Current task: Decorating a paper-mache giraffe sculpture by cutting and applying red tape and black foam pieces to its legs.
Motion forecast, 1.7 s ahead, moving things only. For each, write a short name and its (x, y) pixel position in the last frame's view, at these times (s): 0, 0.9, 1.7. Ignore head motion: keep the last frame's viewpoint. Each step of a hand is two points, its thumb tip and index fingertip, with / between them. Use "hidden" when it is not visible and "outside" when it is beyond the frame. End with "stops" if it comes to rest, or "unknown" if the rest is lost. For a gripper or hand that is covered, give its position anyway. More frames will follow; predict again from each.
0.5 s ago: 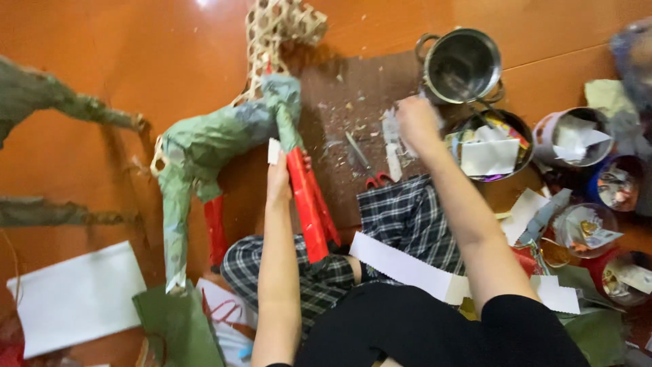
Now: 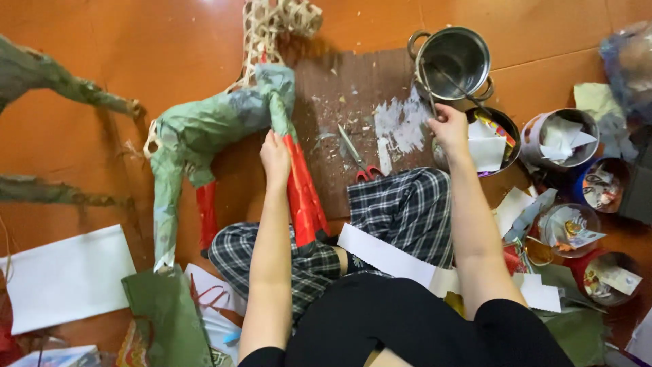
thin wooden glue stick: (428, 90) (298, 166) hidden
left hand: (276, 134)/(274, 129) (255, 144)/(277, 128) (259, 142)/(287, 127)
right hand: (429, 123)/(434, 106) (334, 190)/(318, 175) (421, 99)/(422, 83)

